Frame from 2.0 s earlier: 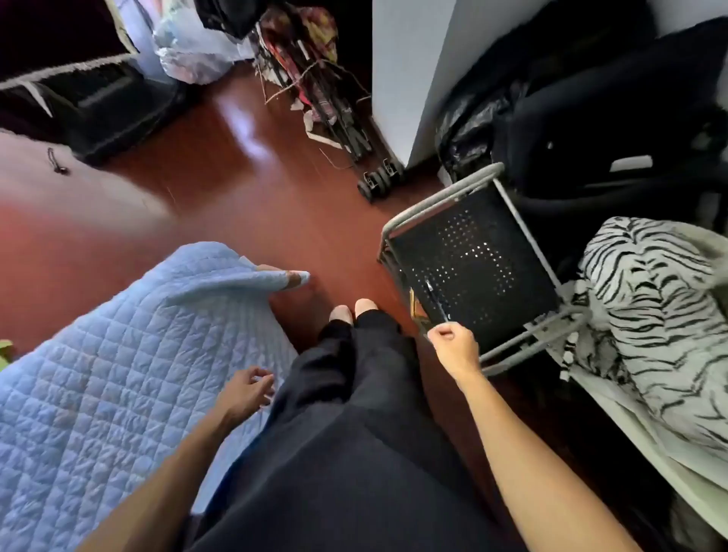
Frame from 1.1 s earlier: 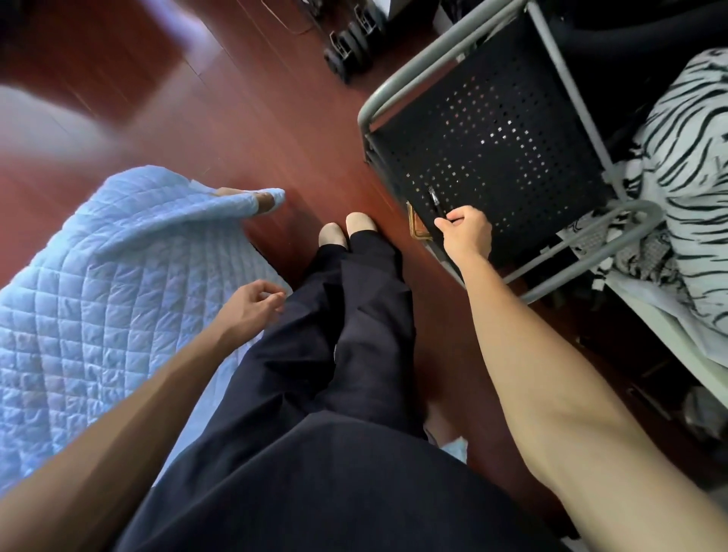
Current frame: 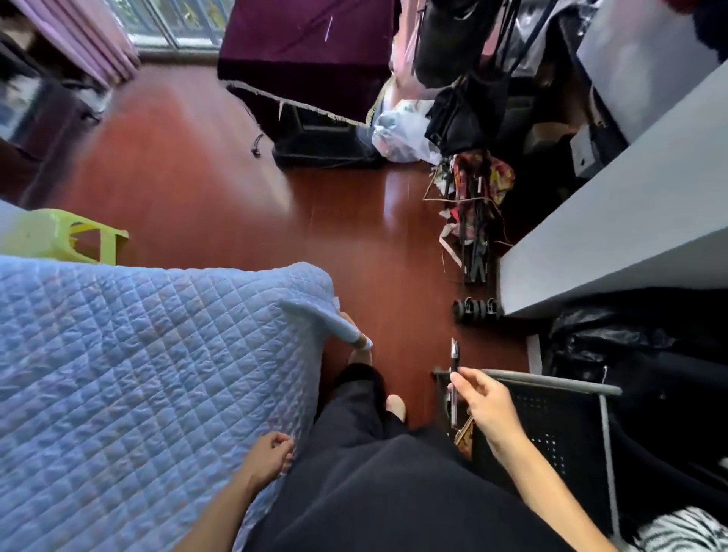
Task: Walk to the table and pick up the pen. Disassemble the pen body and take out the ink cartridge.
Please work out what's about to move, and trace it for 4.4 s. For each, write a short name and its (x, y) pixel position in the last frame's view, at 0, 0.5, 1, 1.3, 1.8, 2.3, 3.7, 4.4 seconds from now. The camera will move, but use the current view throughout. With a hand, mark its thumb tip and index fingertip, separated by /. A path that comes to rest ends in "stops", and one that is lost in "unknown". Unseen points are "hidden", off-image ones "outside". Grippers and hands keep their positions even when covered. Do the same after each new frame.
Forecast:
pen barrel with black grip: (454, 389) (431, 277) (405, 166) (377, 113) (336, 57) (322, 24) outside (294, 30)
clear pen cap with black clip: (454, 348) (430, 235) (399, 125) (366, 74) (324, 19) outside outside (292, 8)
left hand: (286, 449)/(290, 457) (291, 325)/(293, 324) (298, 204)/(302, 206) (278, 216)/(283, 217) (248, 128)/(252, 126) (240, 69)/(243, 69) outside (293, 26)/(298, 26)
right hand: (451, 380)/(450, 375) (429, 265)/(427, 261) (401, 152)/(398, 151) (374, 101)/(371, 102) (332, 46)/(329, 43) (319, 12)/(318, 14) outside (296, 22)/(294, 17)

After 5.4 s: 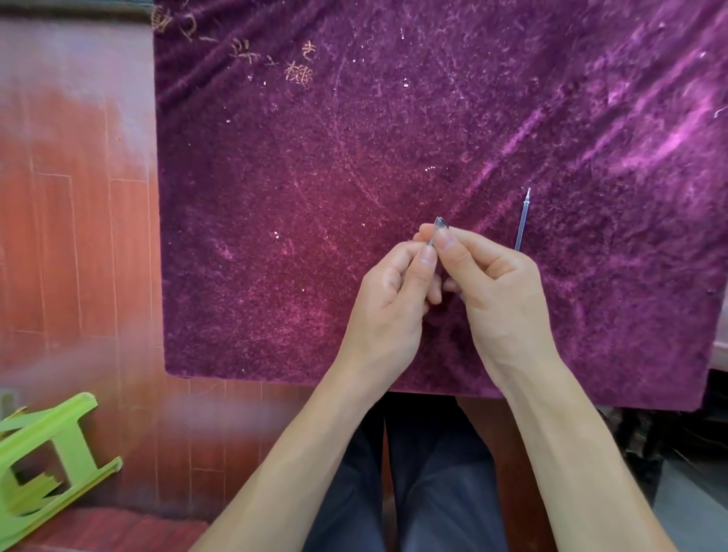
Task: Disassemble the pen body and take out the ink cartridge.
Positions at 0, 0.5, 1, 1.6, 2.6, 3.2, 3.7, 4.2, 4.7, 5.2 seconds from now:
pen barrel with black grip: (429, 253) (434, 238) (438, 208) (426, 184) (388, 175) (397, 177) (428, 205) (439, 219) (440, 217) (446, 223)
clear pen cap with black clip: (438, 229) (445, 214) (448, 186) (438, 163) (430, 129) (437, 132) stops
small metal pen tip cone: hidden hidden hidden hidden (391, 153) (402, 154) (438, 185) (449, 205) (453, 199) (457, 212)
left hand: (421, 251)/(430, 290) (429, 233)/(454, 249) (434, 206)/(468, 220) (428, 179)/(457, 203) (386, 183)/(405, 176) (395, 185)/(410, 177) (428, 211)/(442, 212) (438, 226)/(451, 226) (433, 221)/(439, 232) (435, 231)/(442, 238)
right hand: (439, 237)/(426, 235) (448, 222)/(435, 214) (456, 193)/(432, 187) (443, 169)/(423, 169) (433, 116)/(431, 122) (458, 113)/(455, 120) (447, 188)/(441, 187) (457, 189)/(443, 201) (463, 197)/(448, 193) (464, 208)/(454, 202)

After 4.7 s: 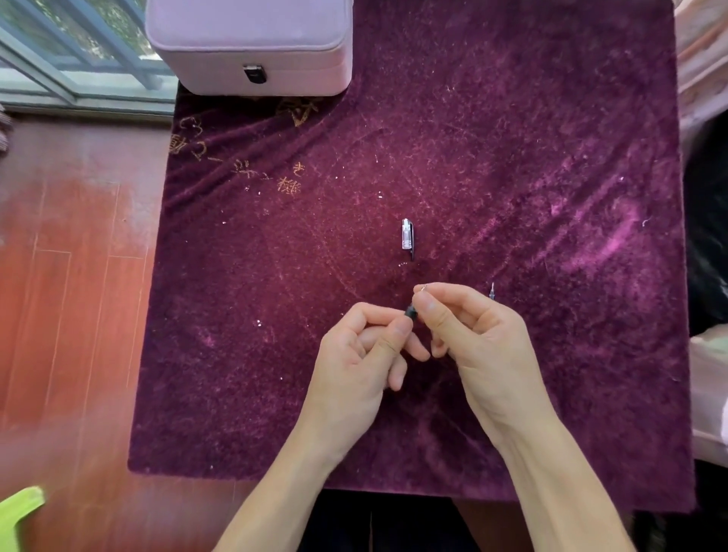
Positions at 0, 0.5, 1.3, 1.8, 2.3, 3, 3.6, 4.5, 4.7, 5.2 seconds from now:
pen barrel with black grip: (408, 315) (415, 320) (416, 340) (412, 347) (403, 335) (403, 323) (389, 298) (385, 292) (387, 293) (397, 319)
small metal pen tip cone: (419, 300) (424, 311) (426, 328) (424, 333) (418, 312) (426, 292) (431, 226) stops
thin ink cartridge: hidden hidden hidden hidden hidden (414, 309) (394, 277) (390, 271) (392, 272) (406, 298)
left hand: (402, 319)/(409, 328) (405, 327)/(412, 333) (409, 345)/(420, 356) (404, 353)/(414, 364) (397, 342)/(406, 350) (398, 331)/(408, 331) (384, 301)/(401, 308) (380, 296)/(395, 304) (380, 298)/(396, 305) (391, 320)/(407, 328)
right hand: (426, 301)/(414, 294) (429, 308)/(421, 301) (436, 317)/(422, 310) (432, 322)/(425, 325) (428, 302)/(419, 302) (435, 282)/(428, 283) (436, 226)/(434, 221) (432, 237)/(430, 221) (434, 238)/(430, 221) (406, 317)/(397, 312)

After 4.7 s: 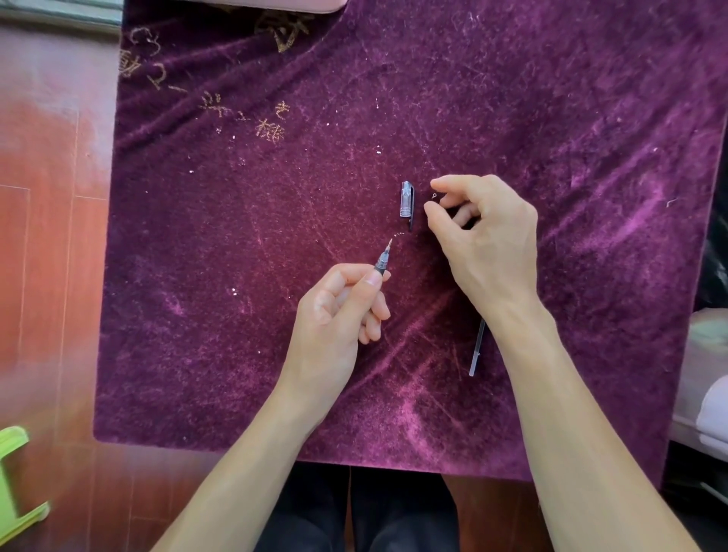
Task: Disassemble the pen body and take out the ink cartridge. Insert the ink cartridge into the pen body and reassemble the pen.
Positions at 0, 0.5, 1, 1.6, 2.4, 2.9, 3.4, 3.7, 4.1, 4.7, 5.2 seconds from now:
pen barrel with black grip: (380, 267) (389, 297) (404, 302) (401, 306) (394, 303) (350, 327) (280, 340) (283, 336) (368, 316) (425, 307) (418, 309)
thin ink cartridge: (388, 247) (402, 272) (415, 281) (416, 278) (508, 292) (370, 304) (320, 304) (320, 301) (317, 293) stops
thin ink cartridge: (480, 332) (480, 332) (480, 332) (480, 332) (480, 332) (480, 332) (480, 332) (480, 332) (484, 327) (503, 327) (515, 290)
left hand: (371, 274)/(388, 281) (382, 299)/(399, 307) (393, 304)/(408, 317) (391, 314)/(403, 318) (385, 310)/(400, 316) (342, 334)/(363, 338) (271, 349)/(300, 349) (273, 346)/(300, 346) (357, 324)/(379, 336) (416, 312)/(432, 320) (411, 315)/(421, 323)
right hand: (437, 206)/(434, 185) (399, 297)/(390, 291) (415, 297)/(408, 288) (437, 252)/(430, 252) (536, 245)/(530, 249) (377, 262)/(381, 269) (308, 252)/(318, 263) (307, 248)/(323, 256) (498, 264)/(511, 274) (500, 271)/(496, 278) (551, 252)/(552, 269)

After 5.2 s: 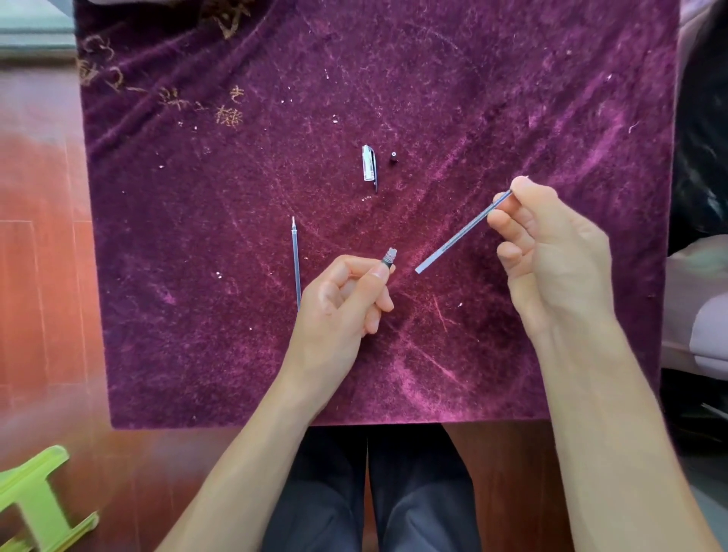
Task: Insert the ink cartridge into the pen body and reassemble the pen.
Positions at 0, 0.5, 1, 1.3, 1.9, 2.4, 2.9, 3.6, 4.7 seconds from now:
pen barrel with black grip: (387, 262) (378, 266) (380, 274) (377, 263) (367, 251) (354, 234) (354, 226) (357, 237) (357, 252)
small metal pen tip cone: (394, 157) (394, 157) (394, 157) (394, 157) (394, 157) (394, 157) (391, 155) (376, 203) (367, 230)
thin ink cartridge: (470, 226) (445, 213) (432, 212) (402, 233) (378, 235) (363, 215) (363, 207) (369, 219) hidden
left hand: (379, 268)/(392, 276) (372, 273)/(381, 284) (375, 281)/(382, 289) (372, 269)/(384, 279) (358, 258)/(371, 266) (346, 242)/(365, 250) (345, 234)/(365, 240) (349, 243)/(364, 253) (347, 260)/(363, 268)
right hand: (506, 188)/(504, 202) (486, 178)/(482, 189) (471, 168)/(460, 175) (433, 192)/(428, 195) (384, 237)/(378, 238) (411, 166)/(412, 153) (393, 158)/(393, 150) (386, 205)/(377, 200) (375, 238)/(365, 225)

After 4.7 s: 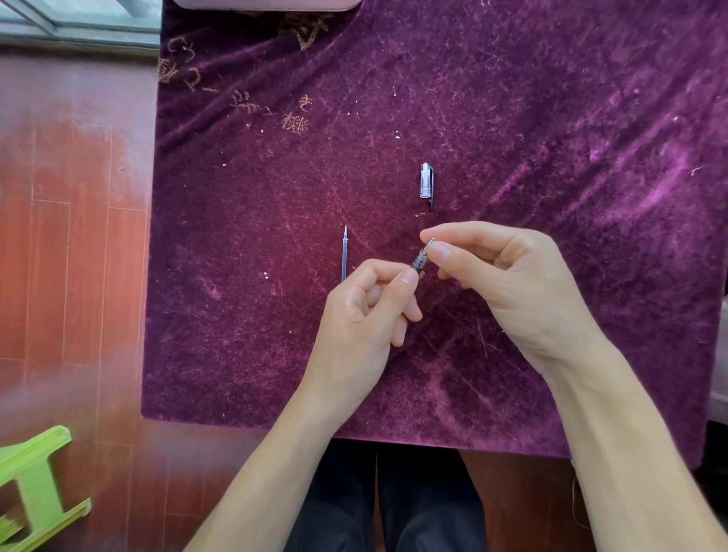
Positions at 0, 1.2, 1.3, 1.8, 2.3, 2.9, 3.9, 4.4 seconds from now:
pen barrel with black grip: (416, 267) (425, 265) (425, 265) (434, 275) (438, 273) (430, 259) (386, 243) (410, 249)
clear pen cap with black clip: (427, 182) (427, 182) (427, 182) (427, 182) (427, 182) (427, 182) (423, 178) (447, 201)
small metal pen tip cone: (429, 247) (434, 245) (433, 247) (444, 246) (447, 249) (439, 242) (389, 222) (416, 227)
left hand: (407, 274)/(420, 284) (414, 269)/(433, 284) (410, 270)/(436, 284) (419, 273)/(446, 293) (423, 274)/(452, 286) (420, 269)/(437, 283) (382, 249)/(398, 253) (407, 255)/(421, 257)
right hand: (436, 255)/(427, 241) (437, 250)/(425, 253) (436, 246)/(424, 251) (454, 249)/(423, 246) (454, 247)/(427, 244) (447, 240)/(426, 239) (416, 181)/(422, 163) (450, 192)/(454, 181)

